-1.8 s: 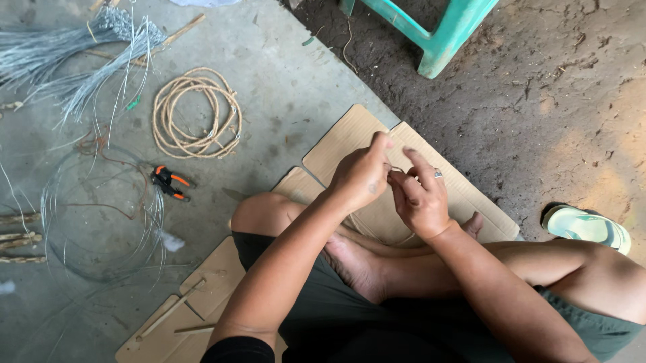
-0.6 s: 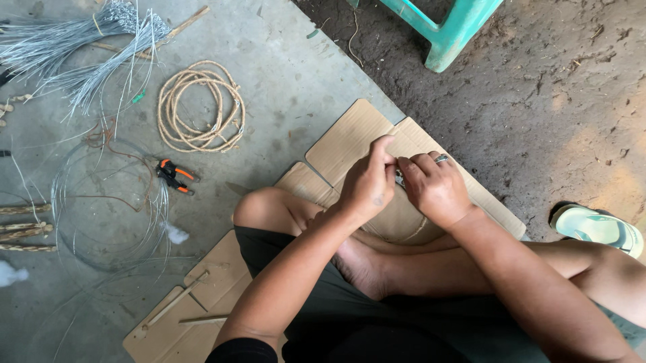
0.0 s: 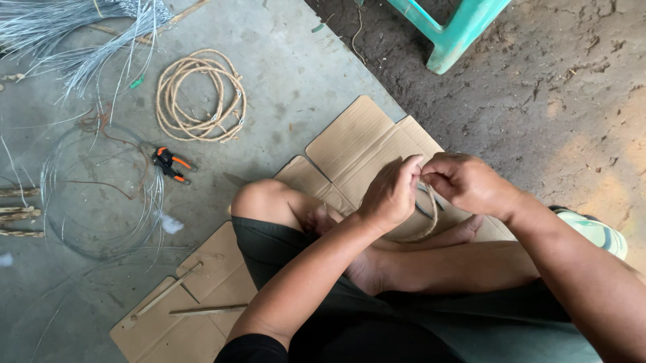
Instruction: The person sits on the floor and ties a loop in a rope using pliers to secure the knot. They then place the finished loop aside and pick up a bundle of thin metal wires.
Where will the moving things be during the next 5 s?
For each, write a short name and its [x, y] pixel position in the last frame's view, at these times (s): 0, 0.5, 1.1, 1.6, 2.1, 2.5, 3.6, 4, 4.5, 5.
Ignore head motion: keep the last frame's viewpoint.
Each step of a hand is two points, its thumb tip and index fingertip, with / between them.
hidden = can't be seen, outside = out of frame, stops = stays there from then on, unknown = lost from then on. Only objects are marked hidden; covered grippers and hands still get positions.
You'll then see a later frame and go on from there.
left hand: [413, 177]/[417, 156] [415, 180]/[410, 175] [415, 182]/[409, 168] [413, 181]/[410, 176] [412, 188]/[410, 183] [408, 187]/[407, 179] [413, 190]/[411, 190] [412, 191]/[408, 193] [408, 186]/[404, 188] [414, 186]/[407, 195]
right hand: [431, 183]/[426, 177] [429, 176]/[424, 175] [422, 176]/[418, 179] [419, 177]/[415, 177] [416, 177]/[413, 177] [419, 182]/[418, 178] [434, 175]/[429, 160] [432, 175]/[431, 159] [422, 165]/[417, 167] [415, 165]/[413, 165]

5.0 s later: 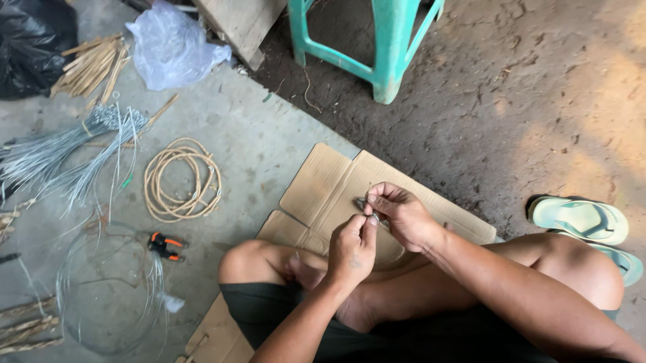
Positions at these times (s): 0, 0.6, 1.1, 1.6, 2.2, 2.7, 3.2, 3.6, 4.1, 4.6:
single tan rope loop: [384, 240] [377, 231] [302, 215] [367, 173] [354, 179] [357, 171] [363, 172] [353, 175] [360, 188] [357, 189]
left hand: [373, 218]/[370, 228] [377, 243]/[375, 247] [306, 206]/[319, 201] [294, 204]/[329, 205] [294, 185]/[310, 206] [294, 184]/[313, 199] [300, 194]/[316, 206] [284, 178]/[302, 193] [295, 180]/[308, 205] [296, 179]/[309, 201]
right hand: [373, 198]/[370, 198] [388, 191]/[386, 187] [396, 234]/[386, 225] [424, 168]/[400, 172] [399, 160]/[394, 177] [411, 157]/[405, 173] [428, 139]/[411, 159] [417, 153]/[403, 174] [415, 146]/[407, 165] [413, 150]/[405, 171]

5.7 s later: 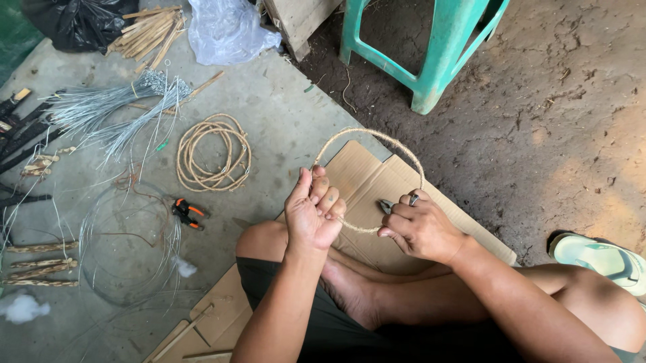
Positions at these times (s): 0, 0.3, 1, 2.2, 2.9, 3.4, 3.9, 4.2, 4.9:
single tan rope loop: [367, 180] [375, 187] [390, 178] [431, 200] [431, 202] [425, 210] [421, 228] [417, 226] [397, 205]
left hand: [302, 169]/[320, 174] [308, 168]/[330, 179] [330, 188]/[346, 209] [412, 217]/[413, 239] [411, 218]/[406, 247] [404, 222]/[399, 250] [394, 232]/[384, 258] [383, 230]/[376, 258] [340, 188]/[360, 215]
right hand: [381, 234]/[389, 229] [391, 233]/[398, 210] [452, 162]/[440, 183] [447, 163]/[446, 163] [449, 167]/[445, 159] [446, 168]/[439, 162] [440, 177]/[430, 168] [436, 174]/[428, 167] [430, 164]/[423, 179]

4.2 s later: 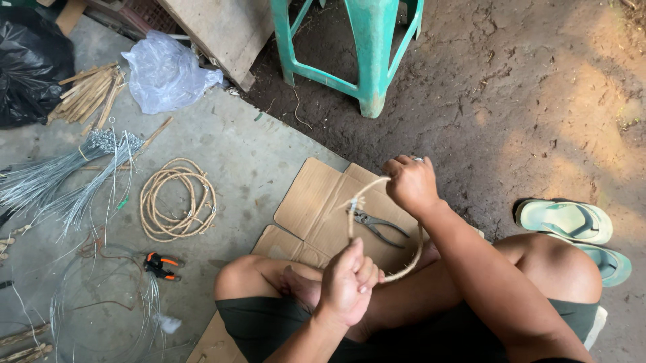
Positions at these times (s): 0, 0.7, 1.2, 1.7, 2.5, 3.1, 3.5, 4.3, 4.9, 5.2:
single tan rope loop: [386, 230] [361, 214] [346, 198] [355, 204] [360, 218] [329, 223] [330, 227] [373, 203] [381, 213] [379, 217]
left hand: [352, 241]/[350, 269] [303, 209]/[328, 230] [293, 228]/[322, 240] [287, 198]/[309, 216] [294, 202]/[298, 188] [295, 199]/[285, 213] [287, 190]/[286, 202] [321, 228]/[350, 242] [342, 222]/[363, 242] [340, 220]/[359, 244]
right hand: [396, 175]/[388, 170] [383, 169]/[380, 184] [403, 155]/[386, 158] [401, 161]/[393, 177] [380, 190]/[371, 201] [364, 202]/[371, 221] [356, 214]/[363, 220] [394, 167]/[388, 167] [391, 170]/[392, 169] [391, 176]/[386, 168]

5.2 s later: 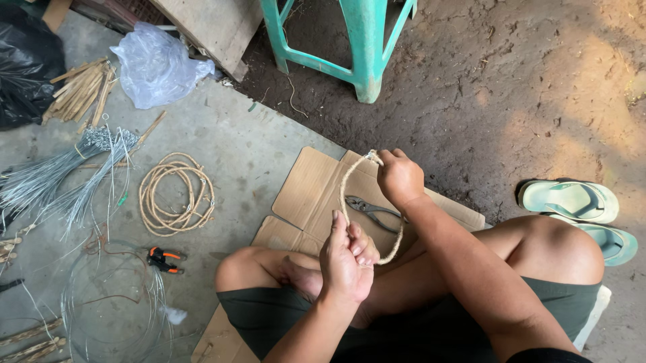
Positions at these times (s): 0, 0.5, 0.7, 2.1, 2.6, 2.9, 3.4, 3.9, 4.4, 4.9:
single tan rope loop: [373, 208] [375, 212] [373, 213] [362, 204] [353, 183] [370, 192] [379, 194] [367, 204] [360, 198] [335, 190]
left hand: [332, 213]/[353, 237] [340, 223]/[357, 247] [339, 223]/[355, 248] [314, 230]/[337, 257] [298, 219]/[331, 230] [330, 231]/[356, 244] [343, 228]/[366, 250] [313, 225]/[334, 246] [317, 229]/[344, 254] [279, 232]/[310, 237]
right hand: [386, 164]/[380, 155] [386, 165]/[378, 156] [385, 165]/[378, 158] [363, 158]/[370, 140] [376, 148]/[384, 156] [385, 144]/[382, 157] [386, 146]/[385, 151] [377, 146]/[384, 143] [376, 151]/[378, 164] [383, 160]/[367, 170]

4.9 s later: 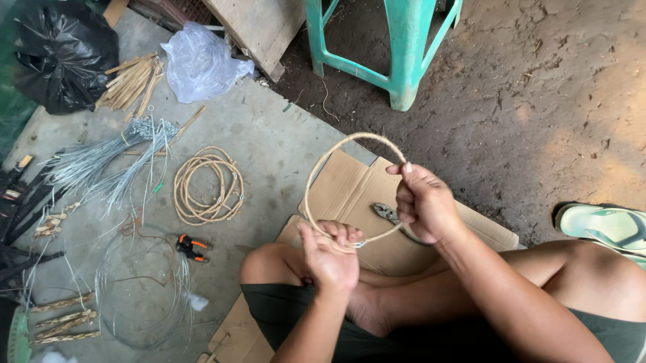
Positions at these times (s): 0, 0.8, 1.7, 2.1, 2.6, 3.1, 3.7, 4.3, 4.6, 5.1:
single tan rope loop: [357, 190] [348, 192] [342, 181] [342, 179] [348, 169] [366, 176] [305, 171] [211, 197] [218, 193] [227, 189]
bunch of tan rope loops: [208, 187] [208, 187] [208, 187] [208, 187] [208, 187] [208, 187] [208, 187] [208, 187] [212, 195] [224, 191]
left hand: [298, 227]/[329, 235] [282, 206]/[303, 221] [268, 196]/[292, 207] [265, 208]/[302, 198] [304, 208]/[318, 197] [303, 205]/[327, 207] [280, 211]/[289, 208] [247, 215]/[217, 210] [248, 210]/[237, 200] [237, 192]/[235, 187]
right hand: [408, 163]/[391, 172] [402, 169]/[391, 191] [399, 183]/[387, 181] [365, 245]/[357, 233] [441, 174]/[425, 154] [434, 157]/[418, 168] [413, 188]/[403, 187] [403, 218]/[404, 208] [404, 222]/[403, 211] [398, 225]/[399, 215]

